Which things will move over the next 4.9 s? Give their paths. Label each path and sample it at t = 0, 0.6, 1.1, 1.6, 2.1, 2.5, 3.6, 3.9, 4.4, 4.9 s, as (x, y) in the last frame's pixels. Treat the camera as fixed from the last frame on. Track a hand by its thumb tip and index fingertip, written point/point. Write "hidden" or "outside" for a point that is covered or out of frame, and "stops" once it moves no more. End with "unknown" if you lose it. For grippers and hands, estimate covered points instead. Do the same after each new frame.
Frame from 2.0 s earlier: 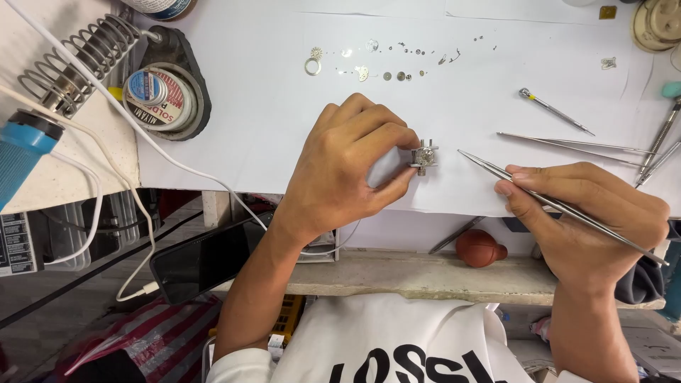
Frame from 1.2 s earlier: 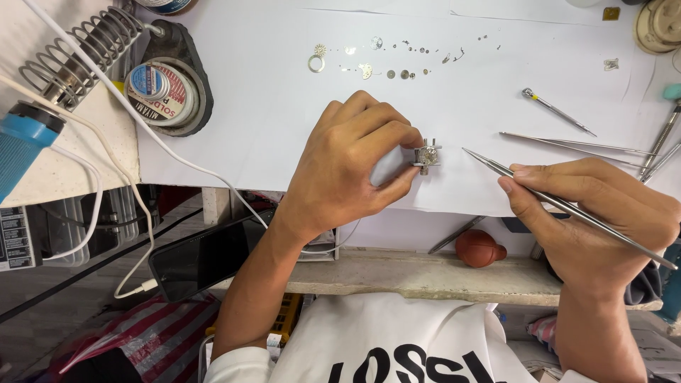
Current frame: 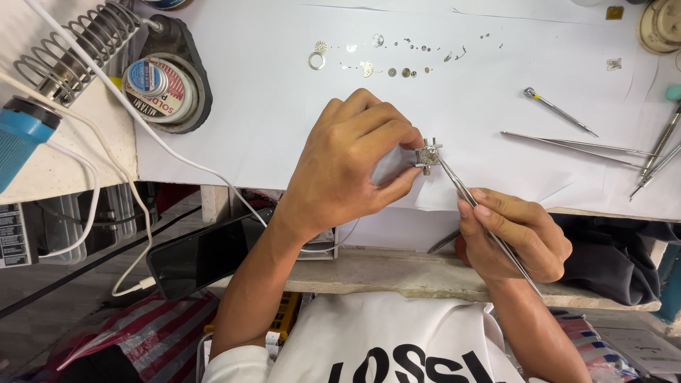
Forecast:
long steel tweezers: (488, 226) (489, 226) (487, 225) (488, 226) (488, 225) (488, 227) (494, 225) (504, 228) (590, 227) (557, 158)
right hand: (465, 203)/(480, 212) (464, 204)/(480, 213) (464, 204)/(480, 213) (464, 204)/(480, 213) (462, 202)/(479, 212) (463, 204)/(481, 213) (469, 206)/(490, 213) (470, 201)/(490, 207) (555, 232)/(599, 216) (514, 163)/(536, 149)

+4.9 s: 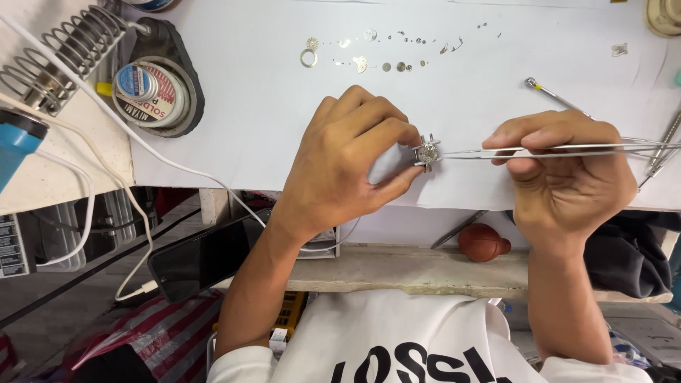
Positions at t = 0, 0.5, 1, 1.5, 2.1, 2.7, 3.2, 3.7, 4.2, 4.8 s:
right hand: (516, 157)/(540, 142) (497, 150)/(521, 144) (495, 149)/(518, 144) (498, 150)/(522, 143) (498, 150)/(519, 143) (506, 149)/(529, 140) (494, 155)/(518, 142) stops

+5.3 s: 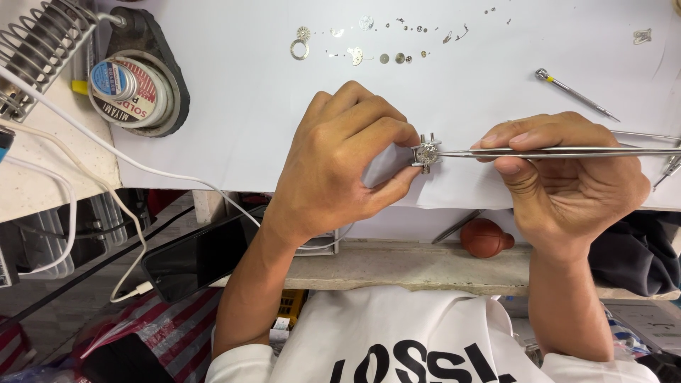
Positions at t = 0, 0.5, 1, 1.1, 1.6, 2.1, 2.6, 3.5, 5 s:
long steel tweezers: (563, 152) (562, 152) (561, 153) (561, 155) (553, 203) (556, 206) (558, 201) (558, 197) (561, 194)
right hand: (498, 154)/(522, 143) (497, 154)/(520, 145) (496, 155)/(518, 143) (495, 155)/(518, 143) (482, 174)/(509, 173) (482, 176)/(508, 174) (486, 173)/(516, 172) (484, 172)/(512, 168) (483, 170)/(513, 164)

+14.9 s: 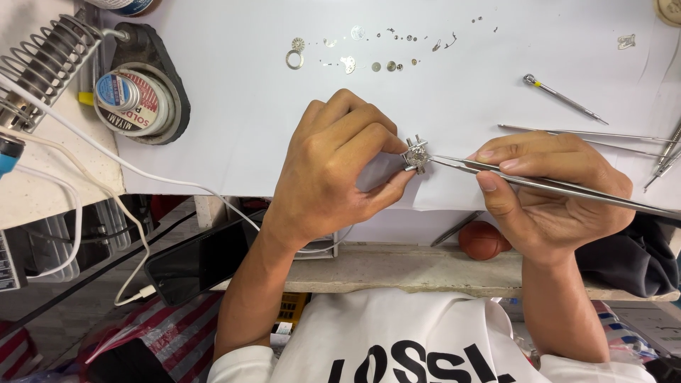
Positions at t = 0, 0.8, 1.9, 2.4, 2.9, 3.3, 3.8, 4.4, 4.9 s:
long steel tweezers: (555, 187) (552, 190) (552, 188) (555, 197) (550, 196) (550, 196) (549, 191) (587, 169) (529, 223)
right hand: (483, 169)/(512, 164) (480, 169)/(506, 167) (478, 168)/(506, 167) (484, 173)/(514, 169) (474, 172)/(504, 169) (475, 171)/(503, 170) (475, 171)/(505, 168) (523, 174)/(579, 143) (458, 181)/(485, 187)

